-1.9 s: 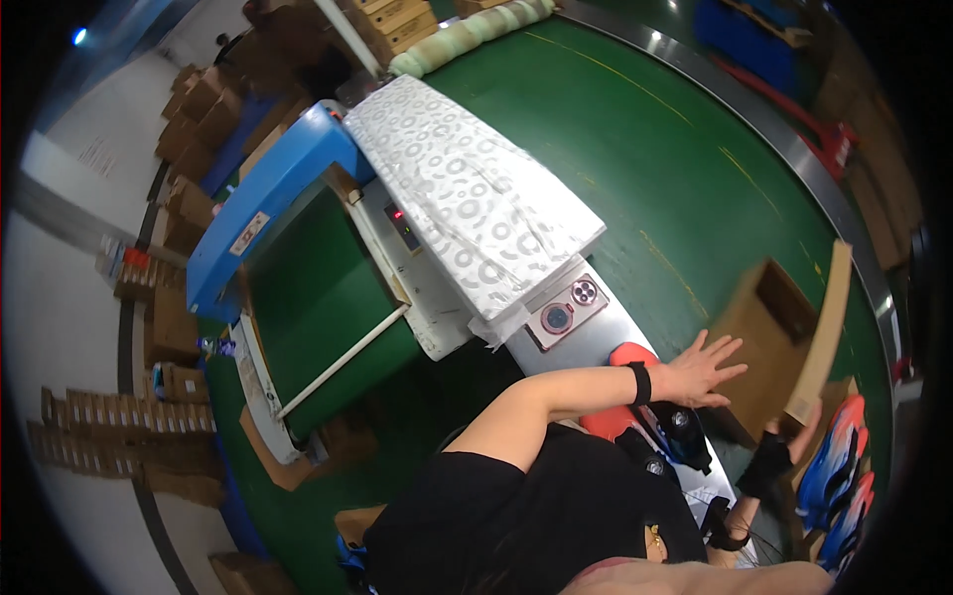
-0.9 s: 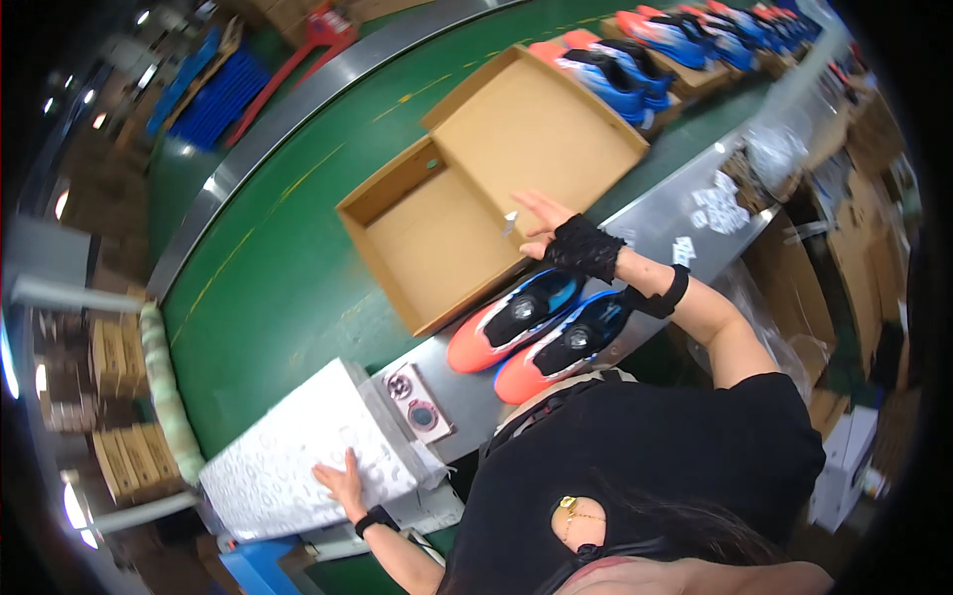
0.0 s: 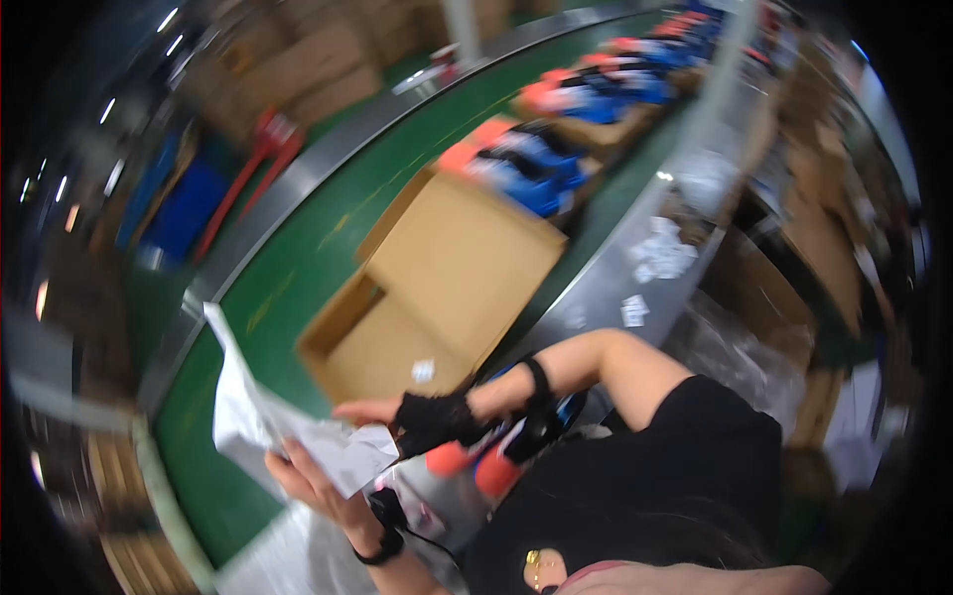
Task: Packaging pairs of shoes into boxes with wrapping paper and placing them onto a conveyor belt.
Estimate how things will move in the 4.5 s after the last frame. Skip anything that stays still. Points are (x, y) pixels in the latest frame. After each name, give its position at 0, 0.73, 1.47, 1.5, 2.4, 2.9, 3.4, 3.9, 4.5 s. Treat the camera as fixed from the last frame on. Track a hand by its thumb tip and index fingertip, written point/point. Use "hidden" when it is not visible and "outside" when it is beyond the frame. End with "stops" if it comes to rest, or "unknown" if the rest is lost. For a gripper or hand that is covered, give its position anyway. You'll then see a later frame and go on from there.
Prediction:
brown cardboard shoebox: (424, 290) (424, 290) (424, 290) (424, 290) (424, 290) (424, 290) (424, 290) (424, 290) (387, 303)
blue and orange sneaker: (521, 446) (521, 446) (521, 446) (521, 446) (346, 338) (386, 435) hidden hidden hidden
blue and orange sneaker: (465, 446) (465, 446) (465, 446) (465, 446) (465, 446) (465, 446) (473, 421) (373, 424) (399, 333)
white patterned wrapping paper sheet: (283, 424) (458, 256) (483, 268) (483, 272) (434, 273) (383, 327) (390, 330) (342, 341) (342, 341)
left hand: (287, 447)/(294, 438) (348, 397)/(337, 369) (311, 425)/(306, 435) (316, 427)/(315, 437) (288, 445)/(281, 461) (331, 384)/(331, 372) (410, 411)/(397, 396) (376, 464)/(340, 442) (356, 366)/(370, 363)
right hand: (386, 456)/(348, 415) (544, 156)/(544, 170) (615, 215)/(616, 205) (613, 220)/(614, 209) (388, 378)/(394, 370) (371, 424)/(362, 402) (520, 410)/(509, 386) (425, 450)/(405, 440) (464, 337)/(459, 309)

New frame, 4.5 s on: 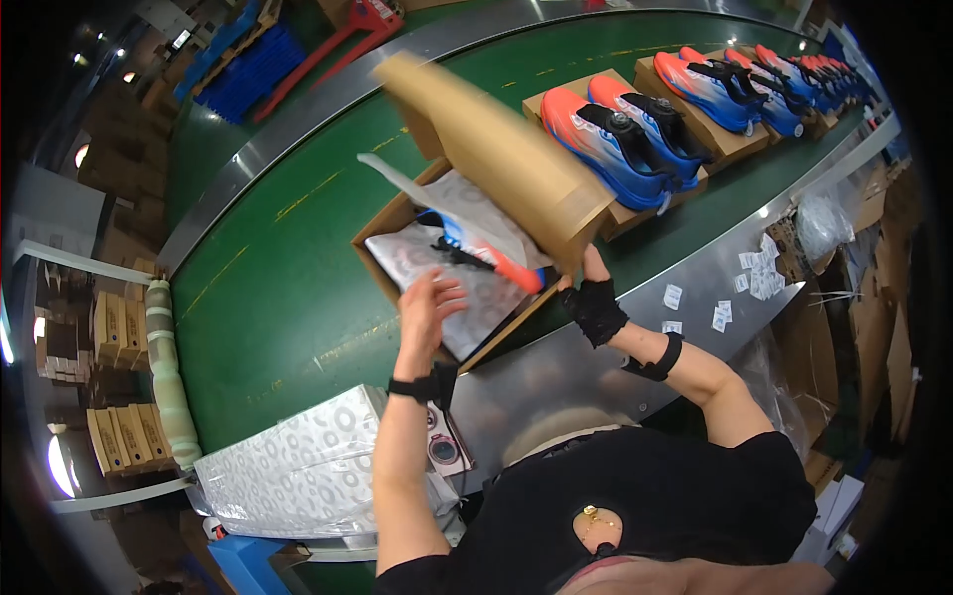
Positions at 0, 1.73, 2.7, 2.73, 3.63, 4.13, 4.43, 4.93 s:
brown cardboard shoebox: (633, 186) (633, 186) (566, 216) stops
blue and orange sneaker: (608, 149) (593, 381) (588, 409) stops
blue and orange sneaker: (651, 126) (579, 319) (564, 357) stops
white patterned wrapping paper sheet: (305, 469) (305, 469) (305, 469) (305, 469) (316, 472) (264, 480) (430, 320) (589, 194)
left hand: (426, 278)/(439, 278) (432, 382)/(420, 364) (556, 326)/(541, 320) (551, 328)/(536, 323) (346, 480)/(326, 483) (247, 551)/(240, 529) (561, 312)/(508, 278) (458, 347)/(457, 334)
right hand: (559, 280)/(562, 248) (613, 364)/(603, 335) (698, 233)/(694, 220) (692, 247)/(692, 238) (575, 310)/(555, 273) (567, 355)/(543, 330) (556, 332)/(528, 296) (696, 149)/(694, 157)

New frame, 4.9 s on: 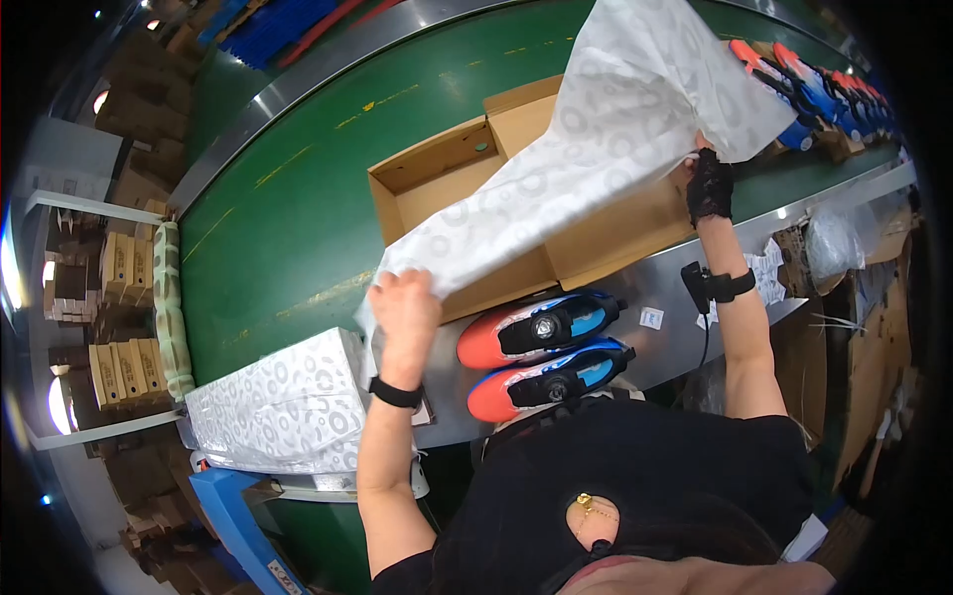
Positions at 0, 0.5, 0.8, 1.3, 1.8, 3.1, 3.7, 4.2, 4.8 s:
brown cardboard shoebox: (521, 201) (521, 201) (521, 201) (521, 201) (521, 201) (521, 201) (458, 215) (478, 230) (630, 319)
blue and orange sneaker: (548, 382) (548, 382) (540, 384) (464, 213) (460, 287) hidden hidden hidden hidden
blue and orange sneaker: (536, 330) (536, 330) (536, 330) (536, 330) (536, 330) (426, 218) hidden hidden hidden
white patterned wrapping paper sheet: (573, 164) (545, 176) (552, 174) (554, 154) (520, 158) (515, 189) hidden hidden hidden
left hand: (423, 300)/(424, 287) (378, 292)/(339, 285) (406, 266)/(415, 270) (354, 286)/(360, 293) (462, 246)/(456, 228) (406, 226)/(425, 225) (384, 255)/(400, 249) (392, 275)/(418, 259) (529, 366)/(510, 277)
right hand: (699, 134)/(698, 141) (728, 207)/(751, 205) (593, 386)/(598, 380) (508, 258)/(512, 252) (512, 243)/(524, 222) (531, 350)/(523, 325) (540, 258)/(517, 235) (538, 295)/(520, 268) (547, 191)/(573, 156)

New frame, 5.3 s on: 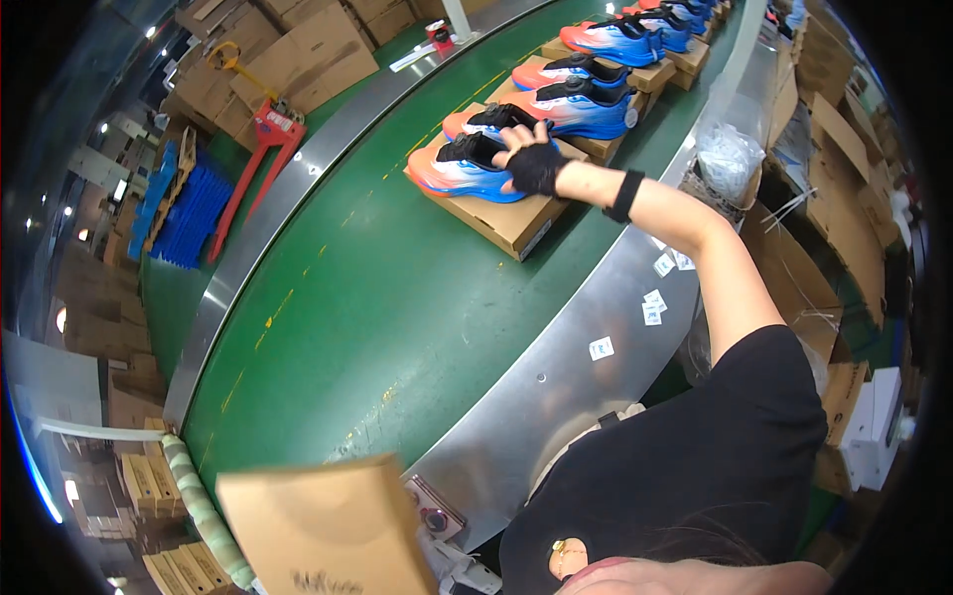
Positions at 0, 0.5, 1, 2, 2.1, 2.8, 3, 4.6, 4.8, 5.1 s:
brown cardboard shoebox: (514, 205) (514, 205) (514, 205) (459, 293) (452, 302) (426, 375) stops
blue and orange sneaker: (465, 171) (481, 329) (541, 445) (541, 445) (541, 445) (541, 445) (541, 445) (541, 445) (541, 445) (515, 457)
blue and orange sneaker: (491, 128) (478, 272) (536, 395) (521, 399) stops
small white desiccant packet: (600, 348) (600, 348) (600, 348) (590, 350) (569, 353) (408, 369) (408, 369) hidden hidden hidden
white patterned wrapping paper sheet: (335, 562) (335, 562) (335, 562) (335, 562) (335, 562) (346, 570) (345, 573) (432, 296) (474, 269) (461, 278)
left hand: (375, 542)/(376, 513) (385, 542)/(380, 535) (521, 394)/(513, 389) (491, 387)/(480, 386) (479, 393)/(470, 388) (365, 564)/(361, 570) outside (346, 386)/(351, 387) (380, 394)/(386, 388) (370, 431)/(378, 423)
right hand: (507, 187)/(502, 162) (557, 330)/(555, 300) (477, 271)/(479, 255) (596, 347)/(595, 340) (597, 343)/(597, 338) (495, 371)/(460, 354) (507, 355)/(477, 340) (633, 206)/(640, 193) (598, 400)/(593, 386) (561, 435)/(565, 420)

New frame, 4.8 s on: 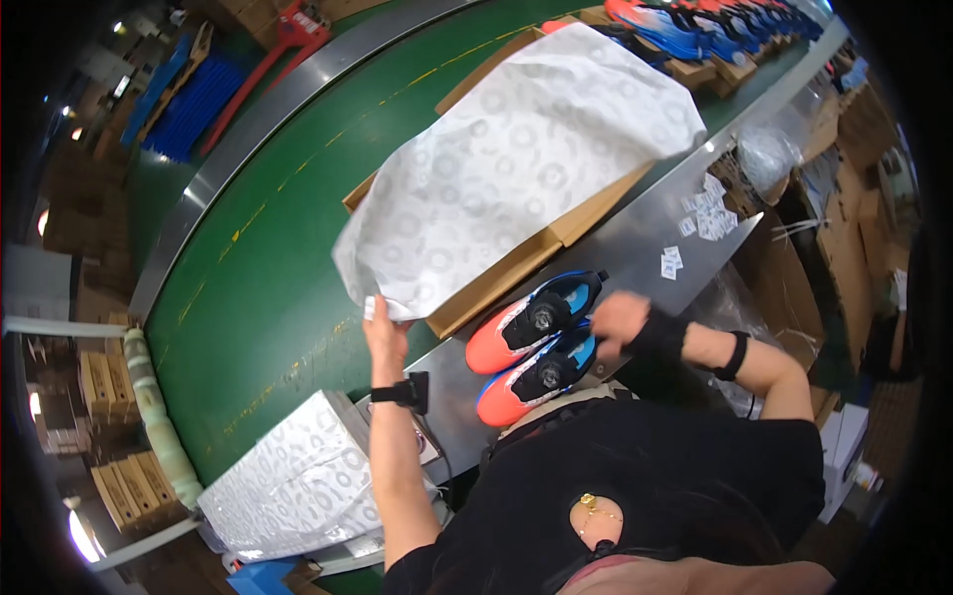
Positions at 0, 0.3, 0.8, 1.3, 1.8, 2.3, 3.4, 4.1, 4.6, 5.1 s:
brown cardboard shoebox: (521, 245) (521, 245) (521, 245) (521, 245) (521, 245) (447, 193) (391, 232) hidden hidden hidden
blue and orange sneaker: (539, 378) (518, 381) (436, 261) hidden hidden hidden hidden hidden hidden hidden
blue and orange sneaker: (533, 321) (533, 321) (533, 321) (533, 321) (533, 314) (412, 230) hidden hidden hidden hidden
white patterned wrapping paper sheet: (514, 171) (500, 177) (487, 174) (469, 175) (448, 153) (448, 153) hidden hidden hidden hidden
blue and orange sneaker: (613, 74) (613, 74) (613, 74) (613, 74) (613, 74) (613, 74) (613, 74) (549, 99) (534, 340) (553, 362)
blue and orange sneaker: (623, 37) (623, 37) (623, 37) (623, 37) (623, 37) (623, 37) (623, 37) (547, 60) (512, 285) (543, 315)
left hand: (374, 296)/(380, 290) (356, 335)/(364, 328) (412, 285)/(408, 262) (463, 285)/(444, 281) (530, 356)/(498, 317) (410, 241)/(426, 244) (371, 304)/(390, 293) (337, 512)/(334, 494) (449, 305)/(434, 286) (546, 282)/(530, 283)
right hand: (611, 336)/(609, 319) (573, 363)/(579, 347) (436, 296)/(442, 290) (544, 167)/(536, 144) (568, 266)/(563, 265) (532, 246)/(534, 250) (490, 265)/(458, 255) (575, 82)/(590, 61) (570, 300)/(566, 290) (532, 167)/(530, 146)

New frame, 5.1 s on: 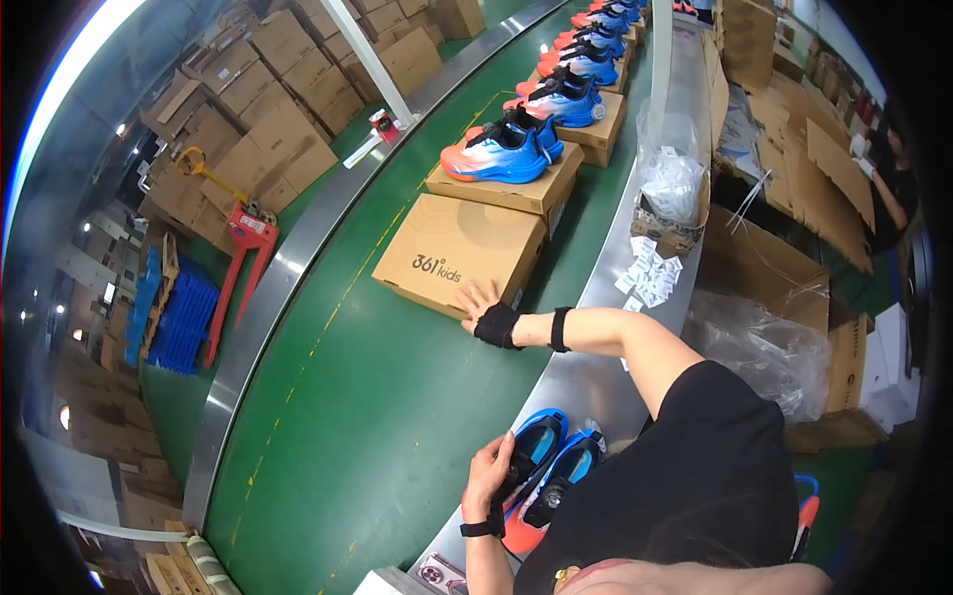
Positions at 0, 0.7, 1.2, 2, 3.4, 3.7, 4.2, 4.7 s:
brown cardboard shoebox: (462, 256) (464, 338) stops
blue and orange sneaker: (554, 491) (554, 491) (554, 491) (554, 491) (554, 491) (554, 491) (554, 491) (531, 510)
blue and orange sneaker: (524, 458) (507, 469) stops
small white desiccant packet: hidden hidden (515, 366) (413, 437) (413, 437) hidden hidden hidden
white patterned wrapping paper sheet: outside outside outside outside outside (368, 405) (452, 352) (450, 335)
left hand: (511, 435)/(504, 435) (471, 463)/(467, 462) (394, 539)/(392, 530) outside (296, 518)/(287, 495) (413, 433)/(360, 408) (397, 500)/(404, 504) (397, 487)/(392, 480)
right hand: (468, 329)/(460, 309) (618, 344)/(624, 322) (533, 350)/(526, 342) (579, 372)/(577, 346) (397, 522)/(360, 483) (466, 234)/(477, 214) (594, 237)/(613, 207) (583, 473)/(583, 463)

